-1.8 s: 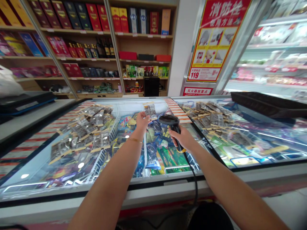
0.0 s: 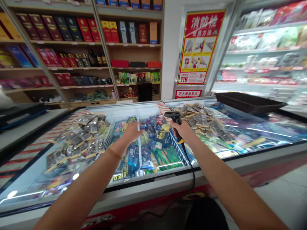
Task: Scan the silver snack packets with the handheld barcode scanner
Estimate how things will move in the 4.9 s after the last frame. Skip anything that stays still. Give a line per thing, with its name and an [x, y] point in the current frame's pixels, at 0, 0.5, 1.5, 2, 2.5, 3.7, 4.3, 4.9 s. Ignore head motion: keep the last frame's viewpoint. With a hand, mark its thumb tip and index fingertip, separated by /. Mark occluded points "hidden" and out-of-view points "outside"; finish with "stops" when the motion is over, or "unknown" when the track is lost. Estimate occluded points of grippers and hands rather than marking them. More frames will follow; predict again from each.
black and yellow handheld barcode scanner: [175, 119] [157, 121] [156, 124] [153, 126] [154, 124] [229, 117] [169, 115] [154, 123]
silver snack packet: [96, 148] [115, 136] [140, 121] [136, 119] [136, 118] [205, 105] hidden hidden
left hand: [142, 132]/[141, 127] [133, 142]/[128, 138] [139, 123]/[137, 120] [136, 122]/[134, 119] [136, 122]/[133, 120] [199, 113]/[199, 105] [131, 122]/[124, 116] [110, 127]/[102, 124]
right hand: [170, 123]/[174, 124] [152, 125]/[155, 124] [151, 130]/[155, 130] [149, 133]/[152, 132] [149, 131]/[153, 130] [220, 120]/[224, 121] [163, 120]/[167, 121] [148, 130]/[153, 129]

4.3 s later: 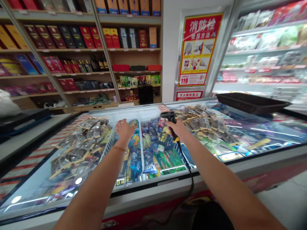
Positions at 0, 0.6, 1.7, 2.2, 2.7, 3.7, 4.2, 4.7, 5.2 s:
black and yellow handheld barcode scanner: [170, 118] [156, 126] [153, 130] [152, 132] [153, 131] [155, 130] [202, 120] [237, 116] [190, 118]
silver snack packet: hidden [99, 128] [137, 126] [136, 127] [136, 126] [156, 120] [167, 117] [204, 107] hidden
left hand: [133, 125]/[125, 120] [112, 130]/[104, 128] [137, 128]/[136, 126] [137, 128]/[135, 127] [135, 127]/[134, 125] unknown
right hand: [164, 123]/[169, 124] [150, 133]/[155, 133] [149, 138]/[153, 136] [149, 140]/[152, 139] [149, 138]/[153, 137] [150, 136]/[154, 136] [195, 124]/[200, 126] [227, 120]/[231, 122] [188, 122]/[192, 123]

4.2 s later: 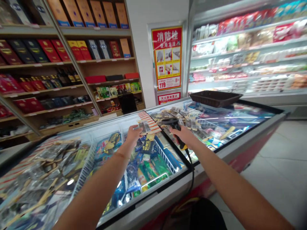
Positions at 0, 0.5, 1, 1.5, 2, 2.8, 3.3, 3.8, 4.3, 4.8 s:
black and yellow handheld barcode scanner: [173, 125] [201, 116] [163, 124] [135, 139] [137, 139] [135, 141] [134, 142] [134, 143] [170, 124] [196, 117]
silver snack packet: [144, 127] [177, 111] hidden hidden hidden hidden hidden hidden hidden hidden
silver snack packet: hidden hidden hidden hidden [15, 192] [118, 139] [118, 139] [117, 140] [144, 127] [175, 113]
left hand: [142, 128]/[138, 126] [178, 114]/[175, 108] [139, 130]/[135, 125] [84, 155]/[75, 152] [59, 186]/[34, 182] [120, 140]/[115, 138] [120, 141]/[116, 140] [118, 142]/[115, 140] [144, 127]/[140, 125] [176, 118]/[174, 111]
right hand: [167, 130]/[173, 131] [195, 121]/[198, 121] [162, 129]/[166, 129] [131, 147]/[136, 145] [132, 147]/[137, 145] [131, 149]/[136, 147] [130, 152]/[135, 150] [131, 151]/[135, 149] [165, 129]/[169, 129] [190, 121]/[195, 123]

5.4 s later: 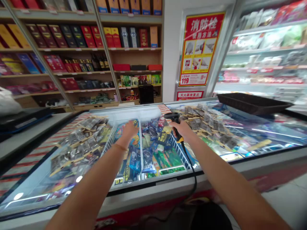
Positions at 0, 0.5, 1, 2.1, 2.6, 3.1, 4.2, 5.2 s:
black and yellow handheld barcode scanner: [174, 119] [158, 127] [159, 127] [148, 134] [147, 134] [162, 126] [206, 111] [155, 128]
silver snack packet: hidden [98, 145] [129, 128] [130, 124] [129, 124] [130, 123] [175, 114] hidden
left hand: [139, 128]/[134, 122] [116, 144]/[108, 140] [136, 137]/[132, 131] [131, 130]/[130, 127] [131, 131]/[130, 128] [132, 128]/[127, 126] [176, 113]/[173, 110] [83, 136]/[68, 136]
right hand: [169, 123]/[173, 125] [154, 131]/[158, 132] [154, 132]/[159, 133] [145, 142]/[149, 140] [144, 143]/[149, 141] [157, 131]/[160, 131] [198, 115]/[203, 116] [151, 133]/[155, 133]

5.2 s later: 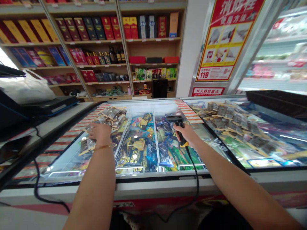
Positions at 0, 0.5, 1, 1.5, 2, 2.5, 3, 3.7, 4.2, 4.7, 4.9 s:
black and yellow handheld barcode scanner: [177, 121] [178, 121] [176, 122] [173, 125] [174, 125] [214, 111] [266, 105] [224, 108] [182, 121] stops
silver snack packet: [94, 128] [103, 111] [154, 118] [154, 118] [153, 118] [170, 110] [226, 102] hidden hidden hidden hidden
silver snack packet: hidden hidden [131, 124] [131, 124] [131, 124] [131, 124] [131, 124] [131, 124] [128, 124] [142, 121] [148, 118]
left hand: [105, 123]/[92, 122] [106, 116]/[102, 110] [151, 121]/[149, 119] [153, 121]/[149, 118] [152, 121]/[149, 118] [169, 112]/[165, 109] [223, 100]/[217, 95] [171, 114]/[167, 108] [140, 122]/[135, 119] [146, 123]/[140, 121] [146, 118]/[146, 118]
right hand: [172, 126]/[176, 127] [172, 126]/[176, 127] [171, 128]/[175, 128] [168, 132]/[172, 132] [169, 132]/[172, 132] [205, 116]/[211, 119] [252, 109]/[259, 111] [215, 112]/[221, 114] [176, 123]/[180, 125] [175, 127]/[179, 129] [174, 126]/[178, 128]

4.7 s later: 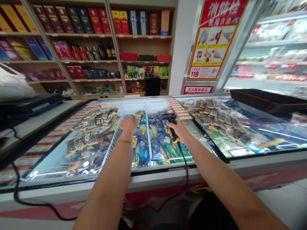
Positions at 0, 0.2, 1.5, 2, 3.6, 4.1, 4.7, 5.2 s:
black and yellow handheld barcode scanner: [171, 119] [170, 119] [165, 119] [211, 101] [171, 113] [173, 116] stops
silver snack packet: [134, 119] [140, 116] hidden [169, 105] hidden hidden hidden hidden
silver snack packet: hidden hidden [76, 145] hidden hidden [128, 130] [147, 114] [152, 111]
left hand: [138, 121]/[131, 119] [138, 116]/[138, 116] unknown
right hand: [165, 123]/[169, 125] [165, 123]/[168, 124] [161, 127]/[165, 127] [203, 106]/[207, 107] [166, 118]/[170, 119] [167, 120]/[171, 121] stops

